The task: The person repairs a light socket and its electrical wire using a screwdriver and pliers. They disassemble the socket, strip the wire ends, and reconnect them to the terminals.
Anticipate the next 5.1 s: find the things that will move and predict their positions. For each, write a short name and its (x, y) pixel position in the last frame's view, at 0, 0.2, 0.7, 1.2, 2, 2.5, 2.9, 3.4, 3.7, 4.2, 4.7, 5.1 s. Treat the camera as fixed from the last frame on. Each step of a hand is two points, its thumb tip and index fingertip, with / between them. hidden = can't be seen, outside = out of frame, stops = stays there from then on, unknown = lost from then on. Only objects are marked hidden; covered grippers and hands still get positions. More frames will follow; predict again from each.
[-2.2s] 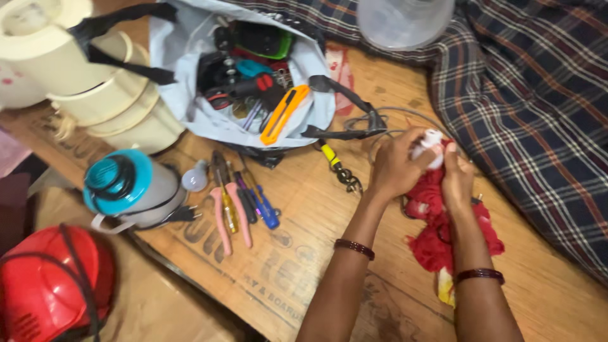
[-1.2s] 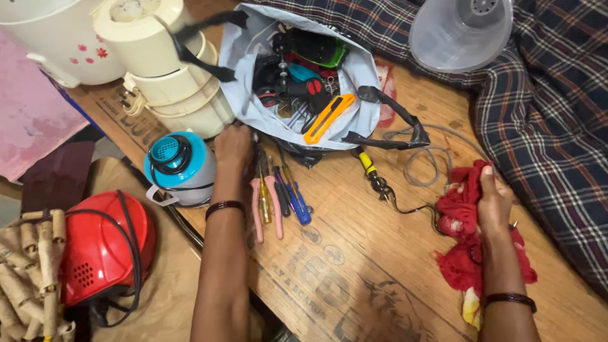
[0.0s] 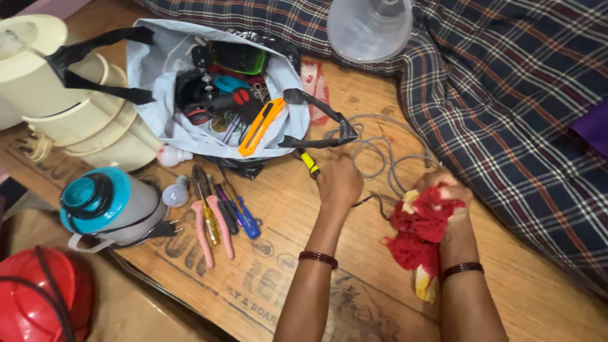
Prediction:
red and yellow cloth: (421, 233) (416, 232) (420, 219) (430, 222) (416, 227) (417, 228) (419, 222) (417, 226) (418, 230) (417, 215) (416, 223) (417, 224)
yellow soldering iron with black cord: (313, 169) (313, 169) (313, 169) (298, 164) (296, 165) (300, 165) (302, 166) (304, 166) (304, 166) (354, 172) (361, 145) (403, 165)
grey cable: (378, 145) (376, 141) (375, 128) stops
left hand: (361, 165)/(351, 162) (356, 156)/(354, 147) (381, 200)/(380, 188) (351, 151)/(352, 150) (374, 158)/(380, 153) (401, 202)/(405, 166) (403, 187)/(404, 174) (381, 148)/(389, 149) (413, 188)/(411, 169) (309, 158)/(301, 154) (354, 155)/(351, 137) (395, 175)/(399, 150)
right hand: (446, 193)/(438, 204) (436, 195)/(427, 203) (463, 158)/(451, 172) (480, 172)/(465, 178) (404, 184)/(396, 176) (408, 175)/(404, 170) (424, 171)/(419, 157) (424, 169)/(402, 168) (415, 164)/(408, 161) (422, 155)/(415, 144) (418, 163)/(407, 168) (412, 160)/(408, 161)

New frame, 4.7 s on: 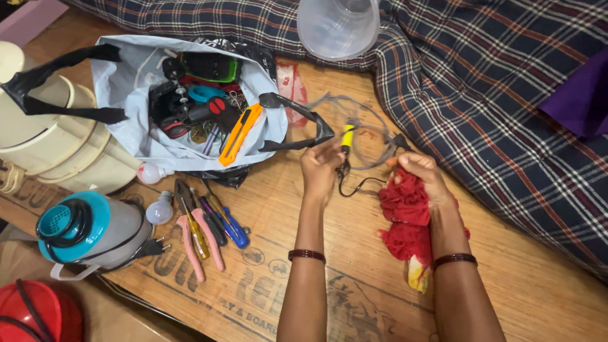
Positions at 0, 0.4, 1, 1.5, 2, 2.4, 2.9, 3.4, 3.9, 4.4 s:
yellow soldering iron with black cord: (346, 145) (388, 161) (384, 175) (389, 187) (409, 145) (409, 144) (415, 142) (404, 152) (406, 146) (411, 144)
left hand: (340, 156)/(335, 138) (380, 173)/(382, 147) (378, 163)/(372, 134) (348, 138)/(352, 136) (356, 142)/(356, 141) (380, 156)/(371, 143) (358, 149)/(359, 149) (326, 139)/(333, 137) (317, 142)/(323, 141) (322, 142)/(317, 131)
right hand: (402, 159)/(392, 164) (397, 156)/(393, 157) (385, 168)/(380, 166) (392, 181)/(375, 179) (421, 151)/(423, 140) (423, 146)/(424, 139) (432, 142)/(420, 148) (417, 148)/(409, 145) (415, 148)/(415, 137) (418, 154)/(422, 137)

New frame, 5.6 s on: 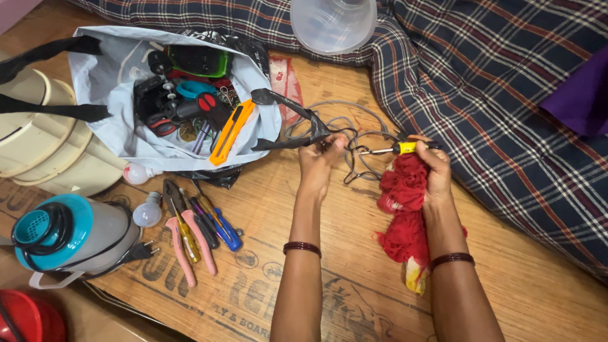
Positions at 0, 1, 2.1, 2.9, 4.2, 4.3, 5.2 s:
yellow soldering iron with black cord: (404, 147) (407, 142) (411, 140) (424, 152) (389, 144) (380, 141) (368, 122)
left hand: (343, 142)/(338, 140) (314, 136)/(305, 123) (336, 142)/(335, 143) (316, 133)/(308, 139) (328, 143)/(318, 123) (335, 138)/(325, 124) (383, 173)/(372, 121)
right hand: (420, 145)/(410, 138) (422, 144)/(421, 126) (433, 138)/(419, 128) (446, 137)/(419, 133) (402, 143)/(401, 140) (400, 147)/(399, 144) (434, 144)/(427, 143)

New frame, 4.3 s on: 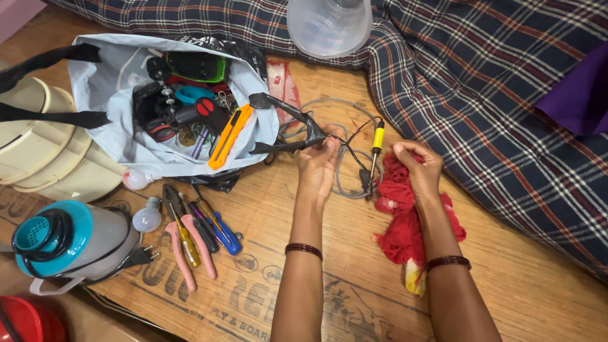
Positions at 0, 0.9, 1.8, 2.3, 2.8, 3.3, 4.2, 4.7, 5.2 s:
red and yellow cloth: (400, 217) (407, 213) (399, 202) (393, 208) (395, 210) (394, 208) (392, 205) (392, 206) (401, 195)
yellow soldering iron with black cord: (377, 143) (365, 124) (363, 125) stops
left hand: (333, 141)/(323, 126) (380, 174)/(369, 123) (357, 142)/(360, 130) (374, 160)/(376, 125) (385, 173)/(389, 137) (378, 155)/(377, 147) (376, 152)/(368, 142) (371, 148)/(369, 140) (345, 137)/(341, 134)
right hand: (398, 148)/(396, 146) (431, 145)/(424, 144) (403, 164)/(411, 131) (381, 158)/(384, 142) (392, 147)/(397, 143) (382, 155)/(383, 142) (381, 156)/(386, 142) (389, 147)/(384, 145) (430, 143)/(437, 132)

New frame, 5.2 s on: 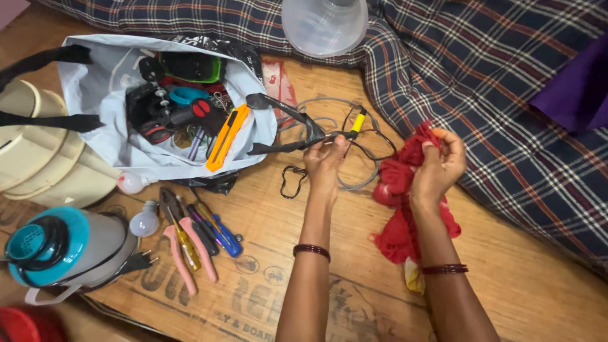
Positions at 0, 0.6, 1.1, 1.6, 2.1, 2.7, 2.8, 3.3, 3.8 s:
red and yellow cloth: (399, 195) (392, 220) (380, 210) (412, 223) (417, 208) (427, 214) (427, 213) (426, 215) (432, 216)
yellow soldering iron with black cord: (357, 125) (350, 130) (354, 131) (353, 131) (352, 131) (353, 133) (352, 131) (357, 141) (385, 151)
left hand: (342, 138)/(338, 134) (373, 126)/(363, 117) (322, 118)/(323, 116) (251, 139)/(257, 131) (362, 116)/(319, 91) (395, 161)/(414, 137) (404, 148)/(401, 144) (358, 121)/(364, 124) (280, 128)/(294, 121)
right hand: (427, 143)/(434, 131) (376, 140)/(375, 114) (359, 159)/(354, 171) (400, 180)/(391, 180) (417, 145)/(409, 155) (430, 147)/(419, 162) (433, 148)/(415, 151) (428, 155)/(413, 159) (432, 158)/(419, 161)

